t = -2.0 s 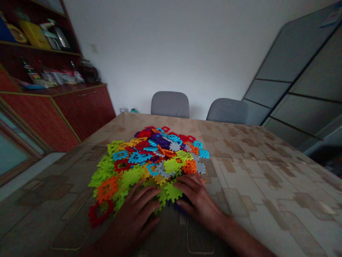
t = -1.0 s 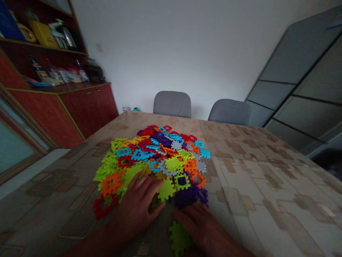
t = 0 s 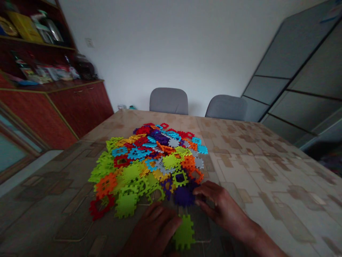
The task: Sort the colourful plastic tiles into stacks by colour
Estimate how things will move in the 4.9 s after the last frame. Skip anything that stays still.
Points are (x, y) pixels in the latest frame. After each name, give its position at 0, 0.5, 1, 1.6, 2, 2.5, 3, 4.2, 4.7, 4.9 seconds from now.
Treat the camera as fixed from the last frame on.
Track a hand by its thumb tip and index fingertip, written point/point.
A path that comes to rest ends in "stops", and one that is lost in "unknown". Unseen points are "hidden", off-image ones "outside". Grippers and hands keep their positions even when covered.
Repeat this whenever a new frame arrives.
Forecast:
solid green square tile: (170, 161) (170, 161) (170, 161) (172, 160) (181, 214) (192, 216) (187, 232) (183, 232) stops
solid green square tile: (126, 204) (126, 204) (126, 204) (126, 204) (126, 204) (126, 204) (126, 204) (128, 216) (135, 237) (146, 232)
left hand: (183, 252)/(183, 224) outside/(175, 230) (162, 207)/(172, 194) (168, 161)/(171, 161) (178, 215)/(177, 218) (157, 190)/(161, 191) (136, 178)/(142, 168) (114, 220)/(132, 200) (128, 226)/(138, 227) (140, 227)/(145, 232)
right hand: (198, 200)/(193, 200) outside/(179, 223) (178, 225)/(178, 219) (189, 230)/(182, 214) (186, 244)/(179, 200) (201, 237)/(185, 204) (188, 248)/(181, 221) (186, 232)/(176, 217) (189, 255)/(181, 220) outside/(182, 221)

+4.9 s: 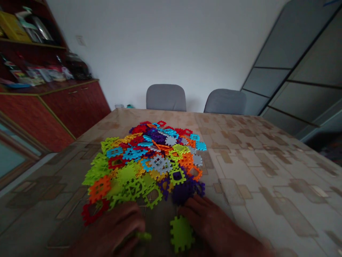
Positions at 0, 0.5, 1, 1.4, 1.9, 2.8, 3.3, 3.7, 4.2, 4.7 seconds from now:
solid green square tile: (142, 236) (193, 231) (196, 235) (194, 224) (183, 234) (183, 233) (183, 233) (183, 233) (183, 233) hidden
solid green square tile: (127, 173) (127, 173) (127, 173) (127, 173) (127, 173) hidden hidden (141, 175) (177, 233) (184, 234)
left hand: (136, 230)/(141, 235) (194, 245)/(191, 244) outside/(177, 213) outside/(179, 214) outside/(179, 211) (149, 184)/(147, 178) (145, 183)/(145, 177) (146, 174)/(145, 175) (174, 227)/(173, 218) (155, 237)/(164, 213)
right hand: outside/(181, 221) (206, 229)/(195, 210) (201, 248)/(185, 221) (203, 246)/(189, 219) (186, 241)/(176, 220) (186, 230)/(180, 215) (185, 229)/(179, 215) (187, 228)/(179, 214) (199, 251)/(187, 202) outside/(180, 224)

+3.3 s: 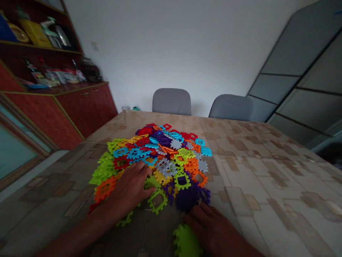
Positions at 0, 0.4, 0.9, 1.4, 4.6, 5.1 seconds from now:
solid green square tile: hidden (147, 178) (182, 241) (188, 243) (256, 184) (257, 186)
left hand: (149, 186)/(150, 179) (152, 177)/(150, 178) (178, 233)/(177, 225) (158, 243)/(168, 218) unknown
right hand: (188, 237)/(183, 222) (190, 236)/(183, 220) outside/(192, 209) outside/(184, 231) (260, 196)/(246, 179) (261, 200)/(245, 180)

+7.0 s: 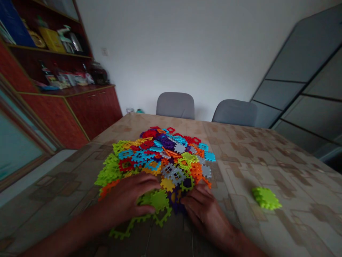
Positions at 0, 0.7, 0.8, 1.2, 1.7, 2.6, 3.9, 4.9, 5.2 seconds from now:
solid green square tile: (158, 201) (153, 199) (153, 201) (169, 240) (176, 244) hidden hidden hidden hidden
solid green square tile: hidden hidden (166, 194) (187, 207) (197, 199) (170, 240) (170, 245) stops
solid green square tile: hidden hidden hidden hidden hidden hidden (194, 170) (196, 193) (173, 237)
left hand: (149, 209)/(160, 189) (142, 211)/(163, 182) (143, 214)/(164, 182) outside/(181, 218) (166, 255)/(183, 227) (153, 214)/(162, 210) (133, 176)/(142, 169) (128, 181)/(135, 178) (110, 213)/(132, 195)
right hand: (185, 204)/(180, 207) (165, 202)/(162, 201) (175, 201)/(167, 195) (195, 202)/(185, 198) (202, 191)/(196, 190) (169, 253)/(169, 227) (201, 174)/(201, 175) (204, 195)/(201, 192) (179, 256)/(182, 242)

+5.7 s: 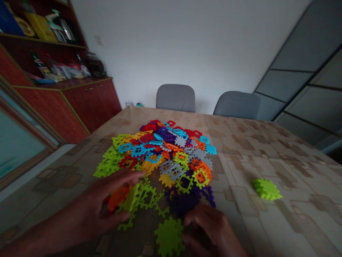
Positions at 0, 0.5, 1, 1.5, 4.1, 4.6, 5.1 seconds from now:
solid green square tile: (130, 200) (161, 222) (184, 215) (192, 210) (271, 185) stops
left hand: (127, 210)/(140, 177) (154, 234)/(156, 211) outside/(157, 218) (158, 246)/(163, 223) unknown
right hand: (186, 236)/(187, 233) (173, 249)/(173, 208) (191, 235)/(178, 204) (202, 228)/(185, 200) (275, 195)/(262, 179) (271, 197)/(257, 177) (269, 188)/(260, 169)

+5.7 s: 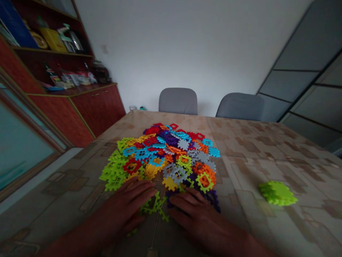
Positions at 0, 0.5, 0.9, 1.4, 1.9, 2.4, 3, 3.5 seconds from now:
green window tile: hidden hidden hidden (143, 191) (145, 193) (154, 224) (159, 236) (164, 237)
green round-hole tile: hidden hidden (166, 199) (166, 199) (166, 199) (175, 211) (176, 211) (183, 212)
left hand: (138, 209)/(155, 192) (148, 206)/(154, 187) (154, 216)/(161, 199) (130, 191)/(146, 185) (135, 192)/(151, 186) (148, 212)/(152, 213) (147, 252)/(169, 223) (154, 252)/(168, 218)
right hand: (178, 224)/(170, 215) (172, 212)/(168, 209) (182, 212)/(175, 201) (177, 207)/(173, 199) (173, 210)/(171, 208) (179, 208)/(180, 210) (176, 226)/(174, 206) (184, 228)/(178, 207)

